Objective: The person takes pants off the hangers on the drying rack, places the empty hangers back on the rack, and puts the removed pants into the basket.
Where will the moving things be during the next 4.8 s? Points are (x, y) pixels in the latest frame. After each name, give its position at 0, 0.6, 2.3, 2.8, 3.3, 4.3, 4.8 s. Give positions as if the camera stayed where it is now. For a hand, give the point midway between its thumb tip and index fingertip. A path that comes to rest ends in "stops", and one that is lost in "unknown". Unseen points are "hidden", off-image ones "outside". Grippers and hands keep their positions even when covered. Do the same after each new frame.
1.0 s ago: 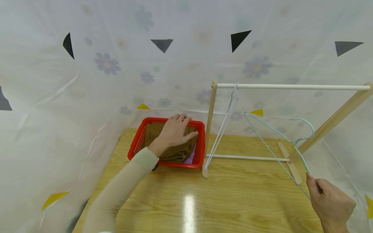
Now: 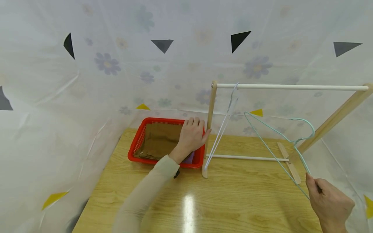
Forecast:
mint green wire hanger: (286, 148) (286, 149) (294, 135) (299, 126) (305, 117) (302, 113) (297, 114)
right hand: (315, 184) (315, 184) (327, 170) unknown

